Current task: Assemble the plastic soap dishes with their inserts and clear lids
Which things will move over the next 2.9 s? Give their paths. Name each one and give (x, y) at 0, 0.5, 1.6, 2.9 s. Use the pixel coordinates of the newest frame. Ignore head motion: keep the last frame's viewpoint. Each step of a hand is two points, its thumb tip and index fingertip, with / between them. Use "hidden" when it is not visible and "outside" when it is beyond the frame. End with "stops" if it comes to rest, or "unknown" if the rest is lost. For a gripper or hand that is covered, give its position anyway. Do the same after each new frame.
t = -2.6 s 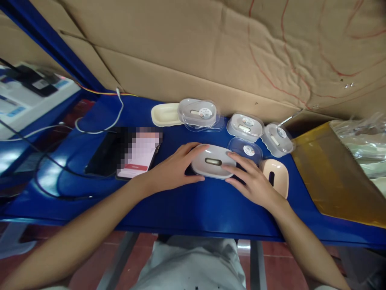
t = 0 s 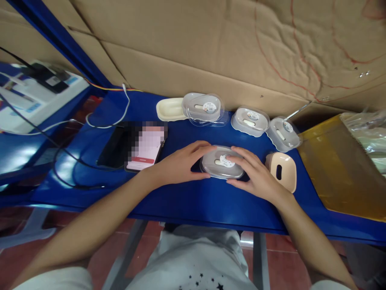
cream soap dish base: (221, 166) (225, 163) (263, 152) (265, 154)
grey slotted soap dish insert: (221, 163) (225, 160) (264, 149) (266, 150)
clear lid with sticker: (223, 161) (227, 158) (266, 147) (267, 147)
clear lid with sticker: (202, 106) (202, 106) (204, 106) (218, 168)
left hand: (210, 176)/(218, 148) (209, 172)/(217, 146) (204, 135)/(205, 107) (205, 127)/(207, 101)
right hand: (229, 179)/(225, 158) (232, 175)/(229, 156) (261, 159)/(266, 136) (227, 181)/(221, 159)

